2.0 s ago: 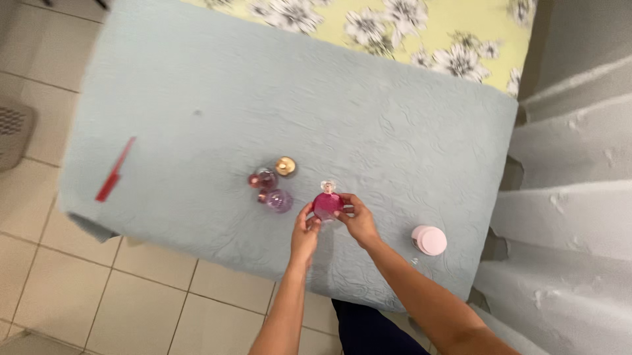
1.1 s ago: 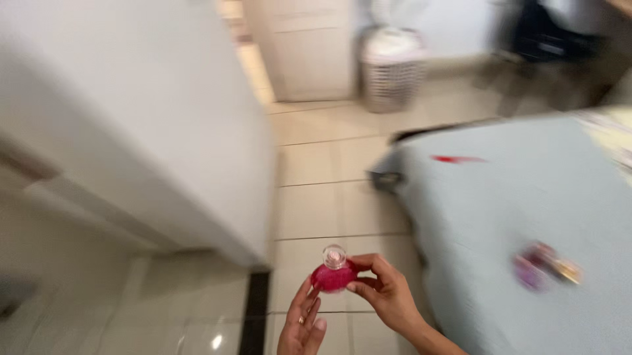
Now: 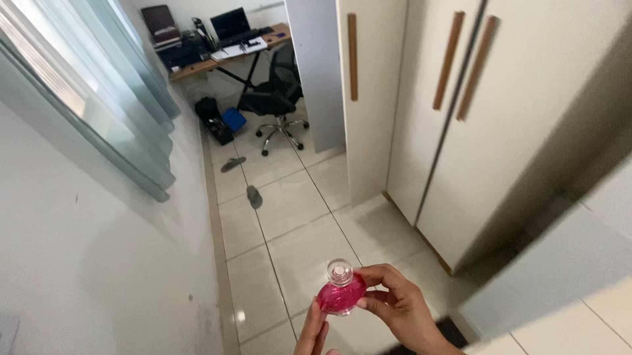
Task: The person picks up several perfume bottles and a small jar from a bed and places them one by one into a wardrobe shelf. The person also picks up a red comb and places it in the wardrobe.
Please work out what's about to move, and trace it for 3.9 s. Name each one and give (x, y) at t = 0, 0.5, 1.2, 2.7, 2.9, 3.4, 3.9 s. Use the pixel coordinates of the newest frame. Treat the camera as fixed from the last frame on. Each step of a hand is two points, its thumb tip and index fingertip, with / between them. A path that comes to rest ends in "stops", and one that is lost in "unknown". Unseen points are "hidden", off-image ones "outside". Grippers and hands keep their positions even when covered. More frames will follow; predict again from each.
magenta perfume bottle with clear cap: (341, 293) (287, 150) (257, 79) outside outside outside outside
left hand: (331, 344)/(315, 299) (291, 210)/(280, 188) (261, 127)/(262, 114) (355, 10)/outside (368, 6)/outside (383, 5)/outside (386, 5)/outside
right hand: (357, 302)/(351, 272) (307, 174)/(304, 157) (269, 95)/(274, 86) (368, 9)/(376, 3) (380, 3)/outside (394, 1)/outside (395, 1)/outside

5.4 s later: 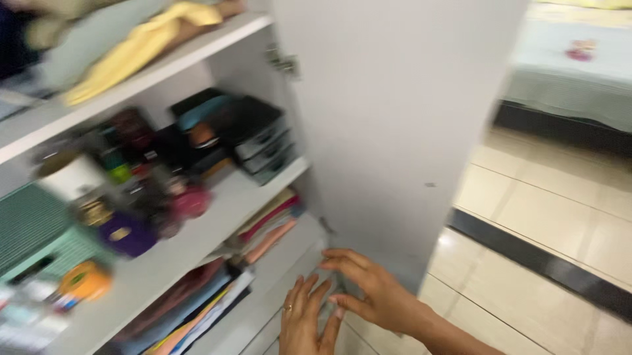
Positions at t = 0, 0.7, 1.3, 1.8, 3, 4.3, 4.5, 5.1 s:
left hand: (338, 313)/(325, 285) (605, 308)/(589, 280) outside outside outside (596, 51)/(589, 58) (594, 52)/(590, 58) (591, 46)/(583, 52)
right hand: (332, 302)/(321, 267) outside outside outside outside (602, 44)/(604, 43) (596, 50)/(598, 47) (599, 36)/(600, 35)

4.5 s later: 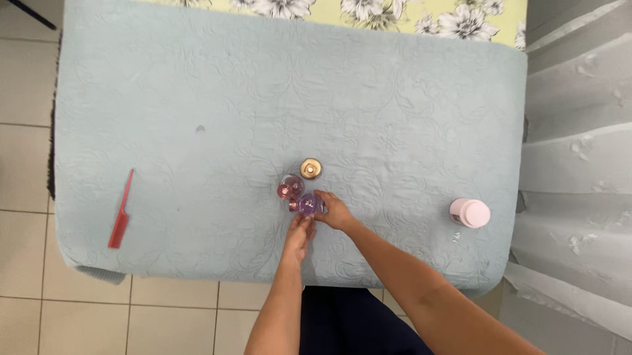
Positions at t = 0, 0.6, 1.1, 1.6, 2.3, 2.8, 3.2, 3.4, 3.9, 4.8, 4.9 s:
round lilac perfume bottle: (309, 204) (301, 217) (216, 320) outside outside outside outside outside outside outside outside
left hand: (310, 214)/(309, 207) (298, 229)/(292, 217) (220, 351)/(198, 323) outside outside outside outside outside outside outside outside
right hand: (311, 216)/(313, 188) (301, 235)/(303, 204) (227, 354)/(217, 300) outside outside outside outside outside outside outside outside

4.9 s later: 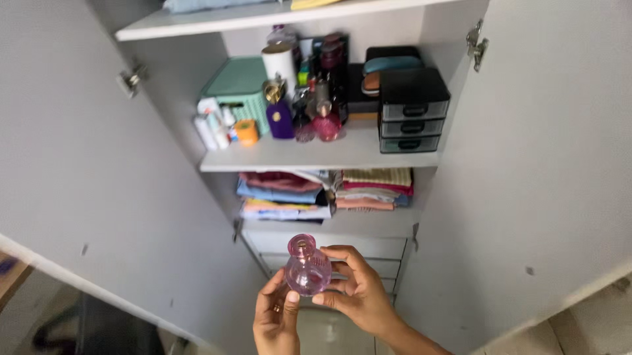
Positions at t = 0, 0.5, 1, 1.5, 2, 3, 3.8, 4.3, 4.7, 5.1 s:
round lilac perfume bottle: (307, 270) (260, 165) (265, 130) (267, 125) (267, 125) (265, 126) hidden hidden hidden hidden
left hand: (295, 291)/(283, 272) (259, 187)/(257, 174) (261, 146)/(262, 137) (266, 145)/(266, 134) (268, 145)/(266, 134) (333, 242)/(335, 224) outside outside outside unknown
right hand: (314, 300)/(319, 253) (266, 192)/(284, 165) (269, 153)/(283, 133) (271, 149)/(285, 128) (272, 150)/(286, 126) (320, 258)/(344, 223) outside unknown

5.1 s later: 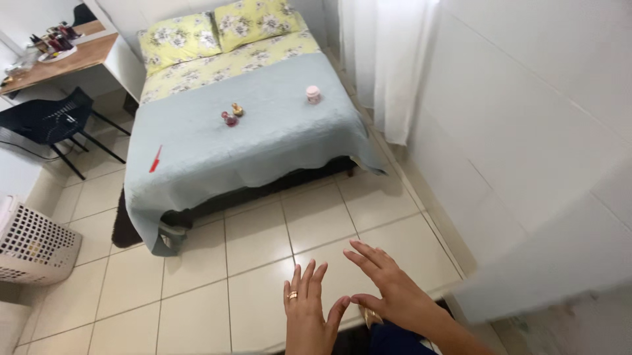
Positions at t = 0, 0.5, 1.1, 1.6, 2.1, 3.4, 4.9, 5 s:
round dusky pink perfume bottle: (230, 120) (230, 120) (230, 120) (230, 120) (230, 120) (214, 105) (191, 138) (211, 154)
left hand: (349, 297)/(322, 266) (298, 164)/(278, 153) (232, 109)/(219, 103) (220, 100)/(208, 94) (228, 114)/(219, 112) (197, 100)/(212, 111) (202, 131)/(195, 151) (223, 145)/(218, 169)
right hand: (351, 301)/(346, 252) (297, 162)/(289, 134) (234, 110)/(233, 92) (220, 93)/(219, 81) (229, 112)/(231, 103) (212, 106)/(218, 102) (201, 124)/(173, 144) (220, 139)/(194, 162)

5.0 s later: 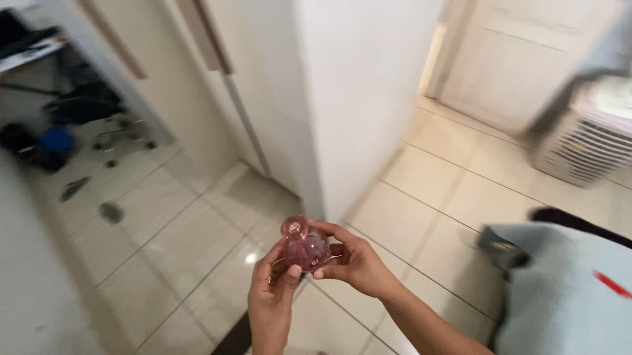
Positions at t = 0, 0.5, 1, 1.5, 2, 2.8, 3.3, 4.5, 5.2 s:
round dusky pink perfume bottle: (305, 248) (146, 244) (76, 190) (36, 142) (22, 88) (66, 17) outside outside outside
left hand: (296, 264)/(284, 241) (149, 263)/(140, 254) (85, 212)/(76, 209) (41, 159)/(37, 157) (28, 104)/(28, 100) (69, 31)/(70, 24) outside outside outside
right hand: (315, 273)/(310, 224) (144, 264)/(139, 220) (64, 194)/(56, 165) (21, 146)/(28, 125) (2, 91)/(18, 72) (53, 21)/(64, 5) outside outside outside

